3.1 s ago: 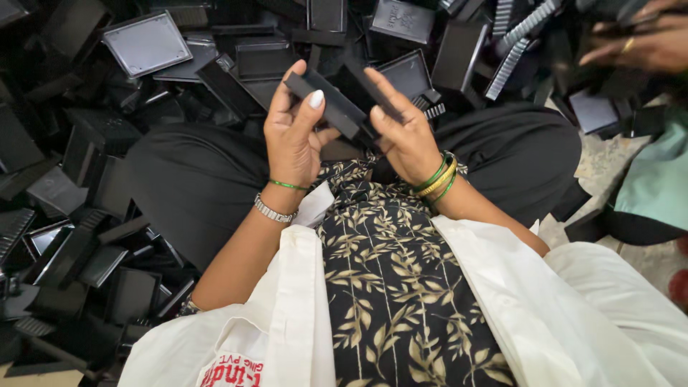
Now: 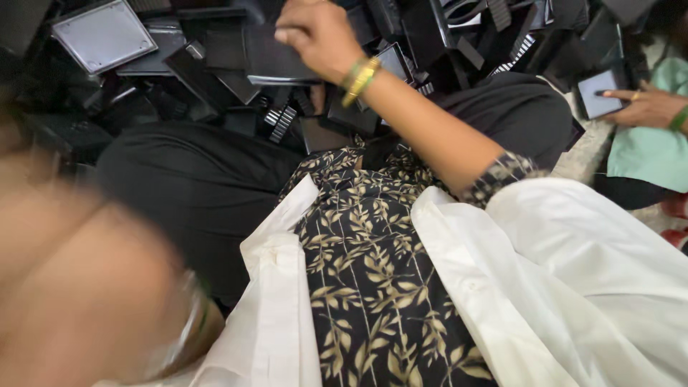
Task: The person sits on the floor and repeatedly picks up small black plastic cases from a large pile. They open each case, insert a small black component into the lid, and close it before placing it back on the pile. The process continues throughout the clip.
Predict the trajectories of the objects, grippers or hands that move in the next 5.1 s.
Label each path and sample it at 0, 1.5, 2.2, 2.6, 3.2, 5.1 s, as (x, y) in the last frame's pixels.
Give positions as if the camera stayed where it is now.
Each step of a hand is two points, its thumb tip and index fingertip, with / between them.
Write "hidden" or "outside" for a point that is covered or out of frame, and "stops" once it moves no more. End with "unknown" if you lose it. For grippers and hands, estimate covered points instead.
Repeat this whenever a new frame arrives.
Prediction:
right hand: (279, 35)/(281, 29) (352, 119)/(340, 77) unknown

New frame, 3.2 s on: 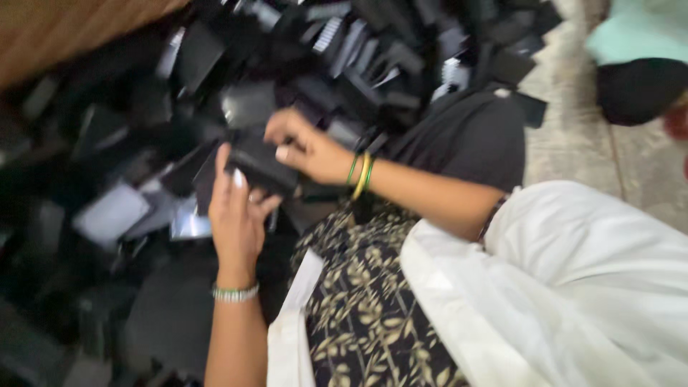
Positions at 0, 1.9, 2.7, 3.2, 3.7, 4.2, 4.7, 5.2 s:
plain black plastic case half: hidden hidden (265, 178) (231, 165) hidden hidden hidden hidden
ribbed black plastic case half: hidden hidden (273, 154) (243, 144) hidden hidden hidden hidden
plain black plastic case half: hidden hidden hidden hidden hidden hidden (313, 183) (326, 196)
left hand: (238, 176)/(225, 146) (241, 153)/(242, 142) (259, 177)/(229, 147) (210, 186)/(203, 152) (205, 166)/(196, 155) (257, 156)/(237, 144) (276, 172)/(276, 158) (295, 186)/(312, 156)
right hand: (276, 160)/(267, 135) (272, 103)/(278, 98) (289, 170)/(270, 141) (274, 170)/(243, 123) (285, 99)/(281, 95) (338, 60)/(341, 64) (353, 162)/(340, 148) (362, 179)/(340, 155)

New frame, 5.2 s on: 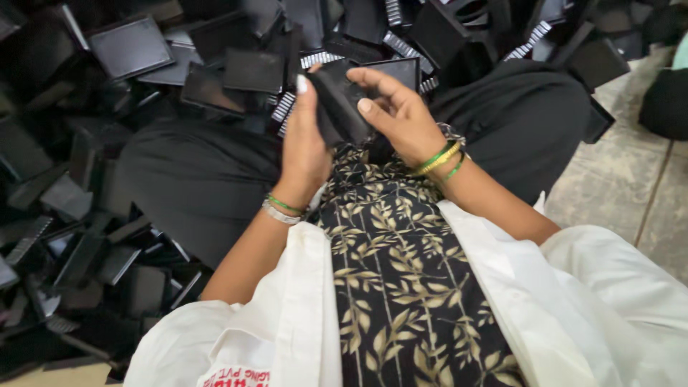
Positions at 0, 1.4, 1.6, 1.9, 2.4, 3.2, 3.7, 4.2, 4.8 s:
plain black plastic case half: hidden hidden hidden (258, 43) (272, 60) (302, 56) outside hidden hidden
ribbed black plastic case half: hidden hidden hidden hidden hidden (314, 17) outside hidden hidden
black plastic case: hidden hidden hidden hidden hidden hidden hidden (244, 33) (271, 49)
left hand: (300, 86)/(328, 67) (214, 30)/(220, 16) (232, 37)/(239, 29) (267, 43)/(247, 22) (249, 44)/(248, 21) (299, 58)/(277, 17) (227, 24)/(252, 5) (244, 38)/(211, 13) (279, 79)/(247, 35)

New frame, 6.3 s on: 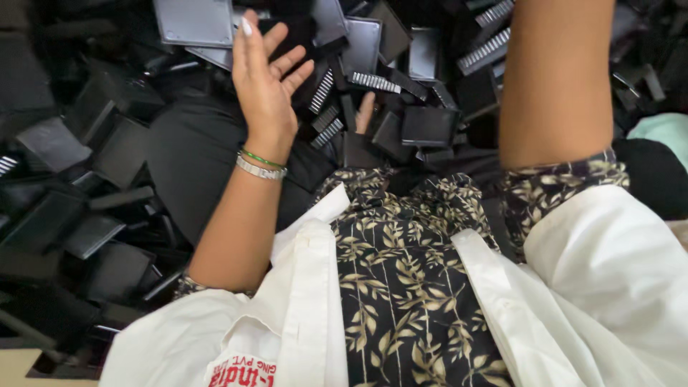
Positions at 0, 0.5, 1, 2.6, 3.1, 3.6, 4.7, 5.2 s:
plain black plastic case half: hidden hidden (240, 40) (346, 60) hidden hidden hidden hidden
ribbed black plastic case half: hidden hidden hidden hidden hidden (440, 66) (412, 124) (422, 95)
plain black plastic case half: hidden hidden hidden hidden hidden hidden (396, 114) (402, 97)
left hand: (246, 30)/(253, 10) (290, 34)/(289, 25) (192, 31)/(195, 9) (310, 44)/(319, 36) (304, 40)/(310, 33) (368, 36)/(372, 22) (404, 139)/(388, 77) (365, 94)/(358, 56)

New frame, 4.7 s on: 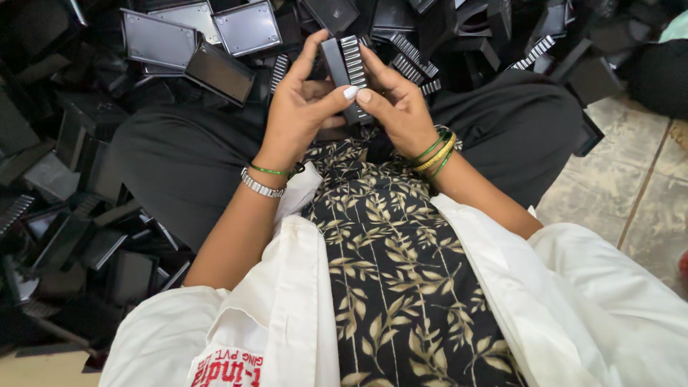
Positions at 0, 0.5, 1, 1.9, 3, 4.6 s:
ribbed black plastic case half: (356, 77) (329, 40) hidden hidden hidden hidden
plain black plastic case half: (337, 71) (310, 47) hidden hidden hidden hidden
left hand: (347, 95)/(320, 33) (293, 56)/(284, 18) (216, 38)/(227, 34) (241, 25)/(228, 2) (267, 50)/(272, 42) (250, 42)/(257, 36)
right hand: (360, 96)/(358, 47) (315, 60)/outside outside (316, 24)/outside (347, 1)/outside unknown

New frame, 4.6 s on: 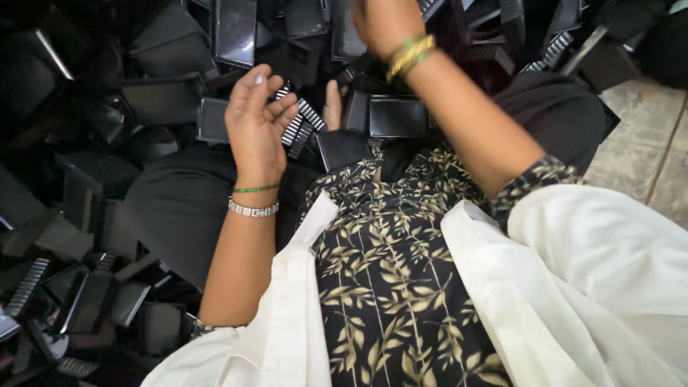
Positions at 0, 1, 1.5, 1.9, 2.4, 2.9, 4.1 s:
plain black plastic case half: hidden (284, 86) (298, 79) (300, 81) (307, 97) (309, 90) hidden
ribbed black plastic case half: hidden hidden hidden (347, 28) (321, 94) (316, 76) hidden
left hand: (260, 83)/(265, 73) (238, 68)/(263, 34) (275, 70)/(273, 40) (284, 75)/(272, 44) (305, 88)/(292, 45) (313, 89)/(292, 47) (246, 77)/(246, 63)

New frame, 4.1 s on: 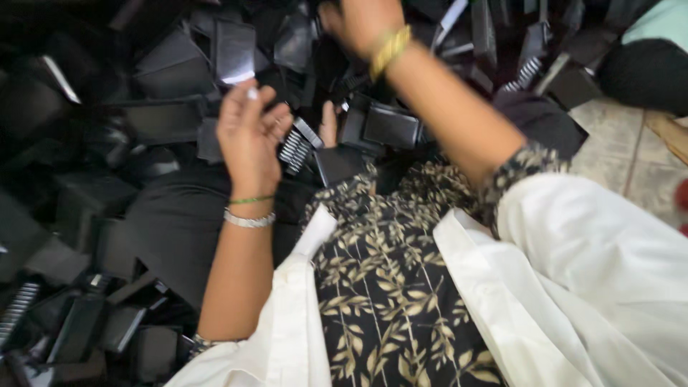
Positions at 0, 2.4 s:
left hand: (254, 95)/(253, 82) (244, 85)/(239, 71)
right hand: (329, 44)/(345, 4) (346, 49)/(340, 44)

